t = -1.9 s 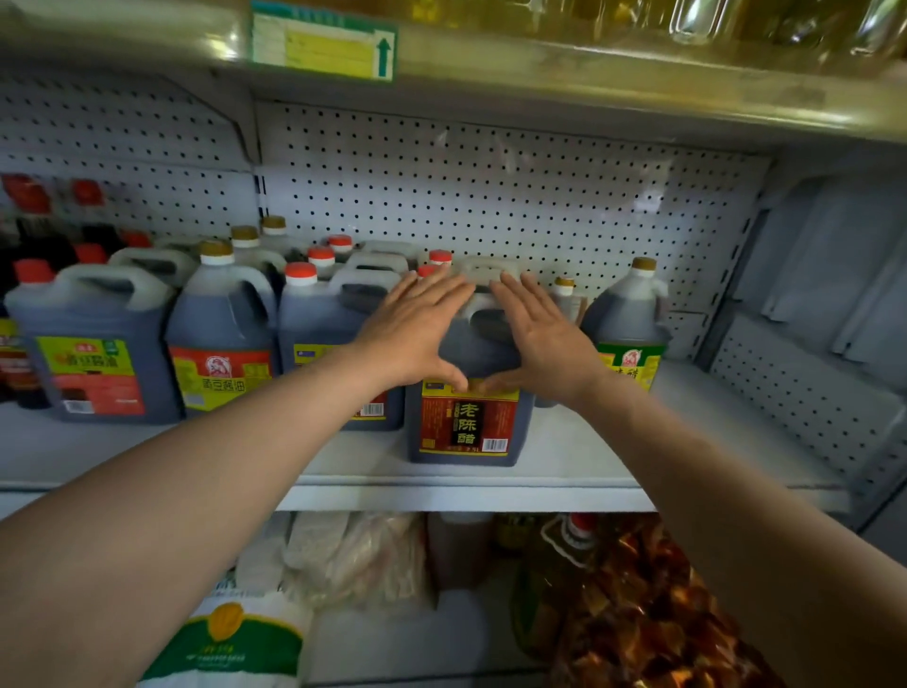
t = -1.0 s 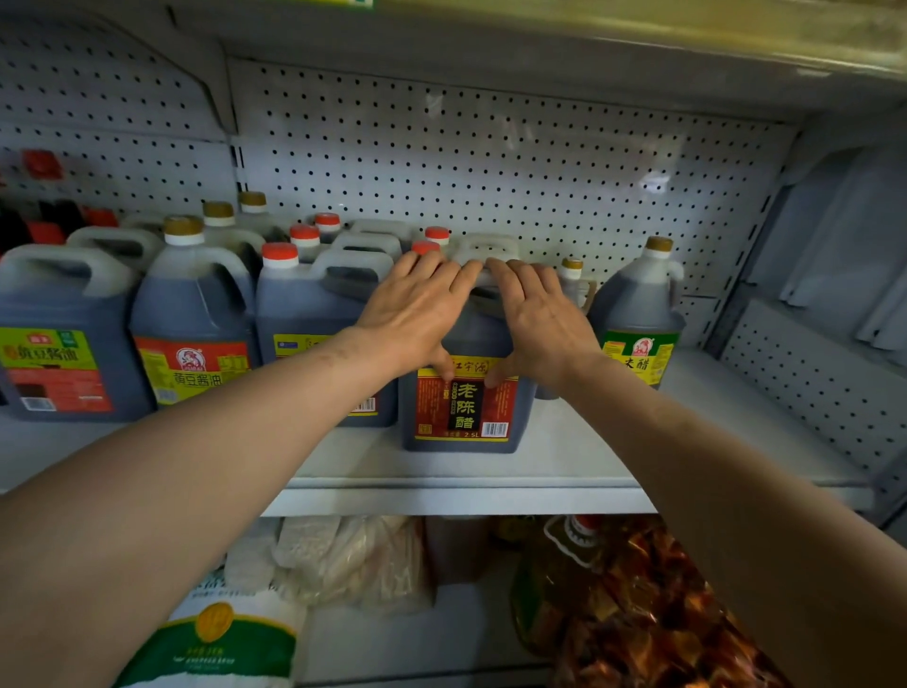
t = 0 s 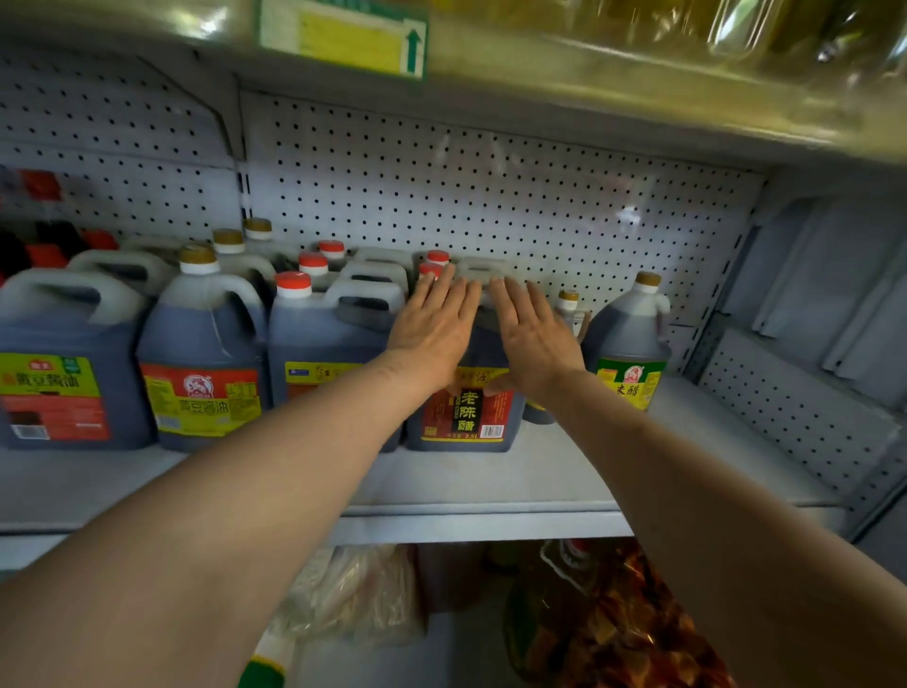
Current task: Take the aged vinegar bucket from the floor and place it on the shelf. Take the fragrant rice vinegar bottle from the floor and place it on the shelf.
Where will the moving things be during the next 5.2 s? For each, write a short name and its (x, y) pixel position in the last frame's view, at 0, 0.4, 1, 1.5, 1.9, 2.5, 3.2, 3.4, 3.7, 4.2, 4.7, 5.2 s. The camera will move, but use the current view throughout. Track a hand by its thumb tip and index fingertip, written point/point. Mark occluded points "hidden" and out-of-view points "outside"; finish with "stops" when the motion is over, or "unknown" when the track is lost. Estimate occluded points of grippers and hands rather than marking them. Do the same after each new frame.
left hand: (454, 372)/(473, 272) (403, 429)/(403, 339) outside outside outside outside outside outside outside outside outside outside
right hand: (482, 388)/(502, 273) (463, 436)/(472, 348) outside outside outside outside outside outside outside outside outside outside

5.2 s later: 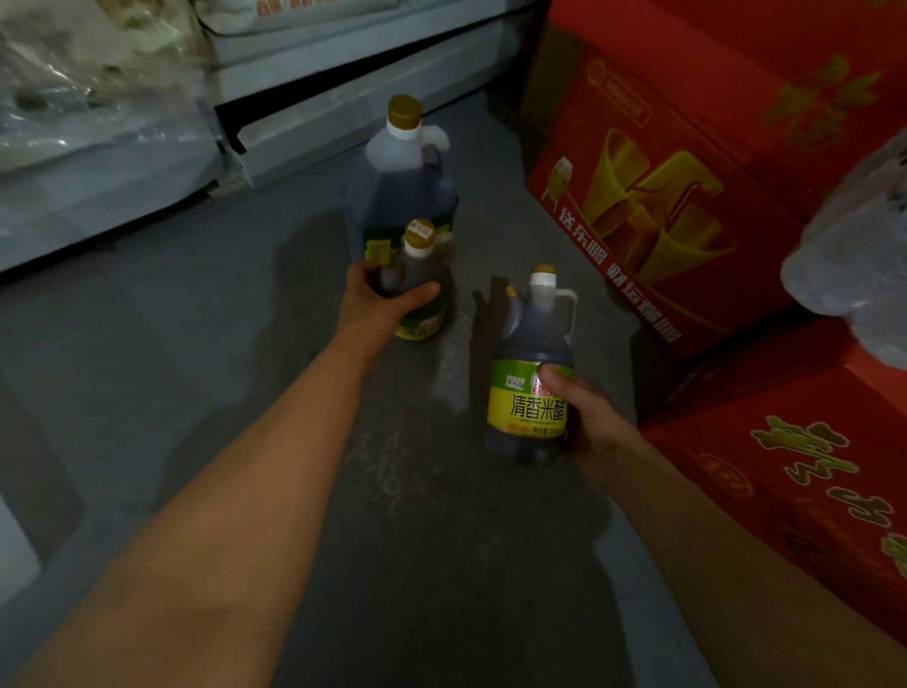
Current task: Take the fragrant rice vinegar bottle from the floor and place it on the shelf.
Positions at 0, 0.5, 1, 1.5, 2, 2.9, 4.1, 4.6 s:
small spouted fragrant rice vinegar bottle: (531, 374) (496, 381) (451, 373) (440, 370) (518, 526) hidden hidden hidden
small spouted fragrant rice vinegar bottle: (418, 282) (388, 402) (347, 419) (353, 393) (338, 508) hidden hidden hidden
left hand: (432, 291)/(390, 272) (399, 358)/(396, 368) (344, 370)/(373, 391) (358, 395)/(378, 396) (347, 518)/(363, 488) unknown
right hand: (531, 378)/(519, 375) (500, 377)/(490, 373) (467, 368)/(451, 370) (449, 371)/(442, 370) (526, 518)/(505, 505) unknown

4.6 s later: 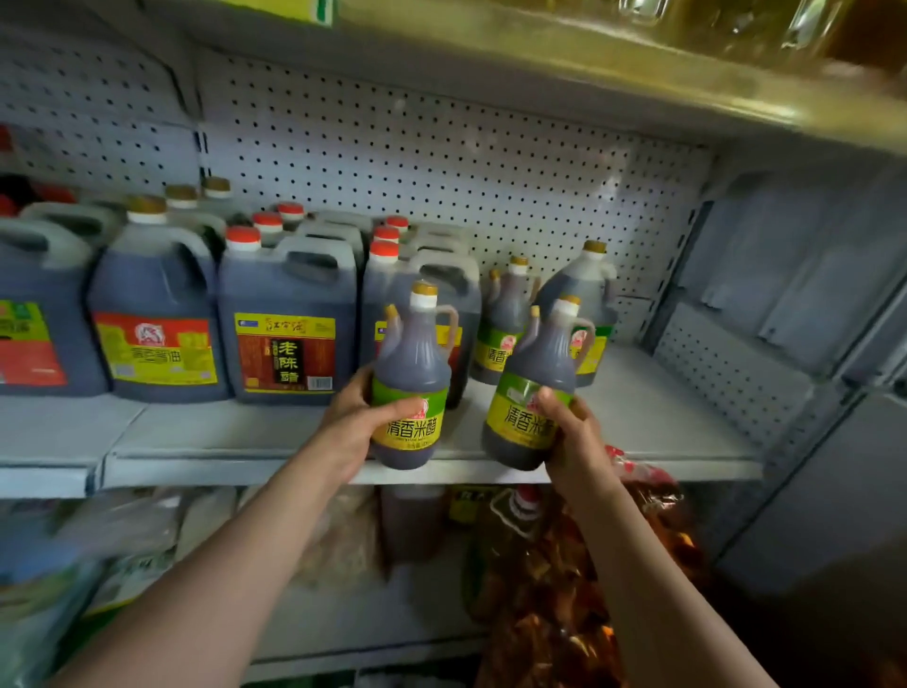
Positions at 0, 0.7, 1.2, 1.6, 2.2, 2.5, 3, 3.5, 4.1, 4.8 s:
small spouted fragrant rice vinegar bottle: (534, 392) (543, 358) (532, 349) (526, 343) (566, 336) stops
small spouted fragrant rice vinegar bottle: (411, 386) (432, 372) (435, 370) (433, 371) (478, 380) (530, 382) (543, 384) (538, 380) (523, 359) (511, 341)
left hand: (425, 411)/(406, 367) (442, 405)/(413, 359) (443, 403)/(415, 359) (443, 403)/(414, 359) (484, 413)/(452, 366) (535, 412)/(498, 369) (564, 333)/(548, 266) (545, 342)/(556, 299) (528, 326)/(540, 286) (517, 312)/(525, 273)
right hand: (531, 393)/(533, 382) (520, 372)/(518, 354) (517, 368)/(513, 344) (503, 362)/(502, 344) (516, 397)/(530, 369) (527, 422)/(528, 393) (524, 426)/(533, 390) (521, 418)/(531, 383) (505, 403)/(521, 369) (497, 378)/(512, 351)

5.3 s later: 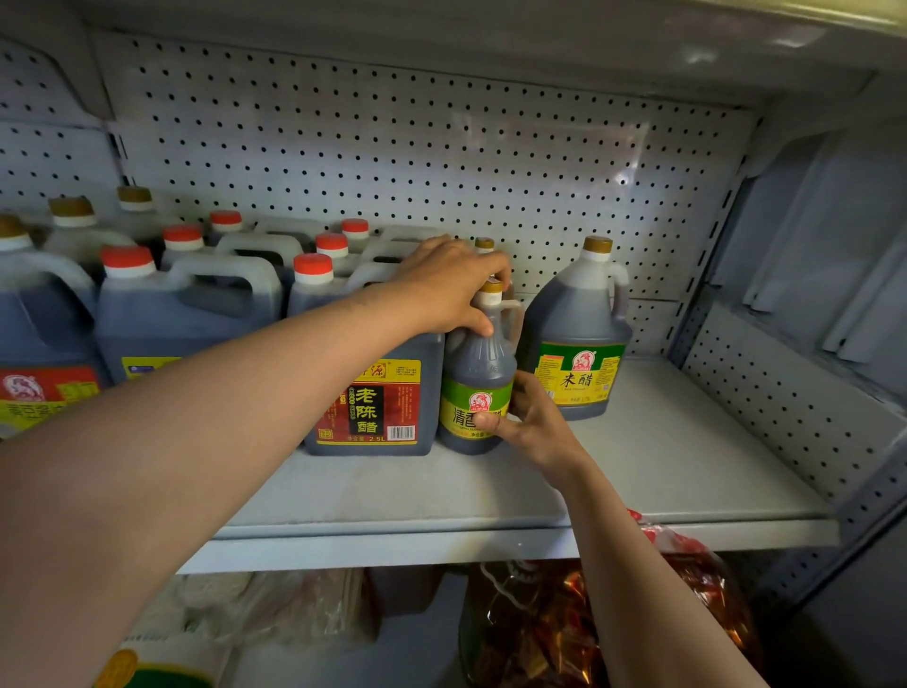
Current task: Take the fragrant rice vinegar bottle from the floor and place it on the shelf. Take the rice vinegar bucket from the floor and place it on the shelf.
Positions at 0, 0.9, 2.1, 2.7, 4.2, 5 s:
left hand: (493, 331)/(499, 280) (484, 339)/(498, 253) outside outside outside outside
right hand: (476, 418)/(495, 380) (488, 422)/(520, 380) outside outside outside outside

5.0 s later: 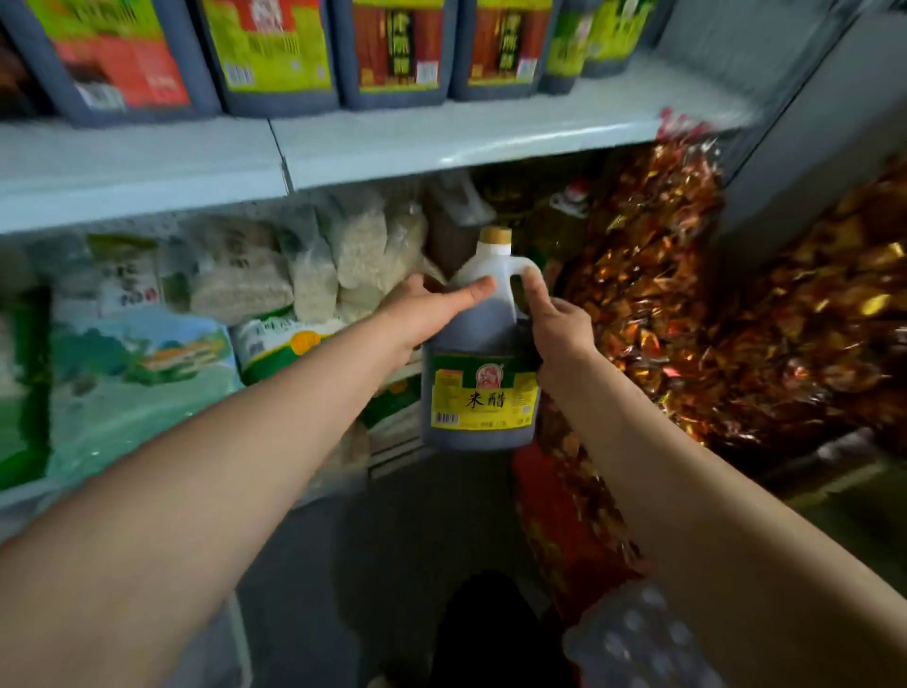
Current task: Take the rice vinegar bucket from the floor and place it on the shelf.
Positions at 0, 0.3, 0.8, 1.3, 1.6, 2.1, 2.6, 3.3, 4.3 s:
large rice vinegar jug with gold cap: (483, 355) (602, 157) outside outside outside outside outside outside outside
left hand: (502, 271)/(455, 288) (621, 51)/(552, 86) outside outside outside outside outside outside outside
right hand: (520, 269)/(511, 306) (649, 43)/(621, 127) outside outside (667, 45)/(668, 3) (660, 27)/outside (659, 29)/outside (643, 37)/outside (643, 21)/outside

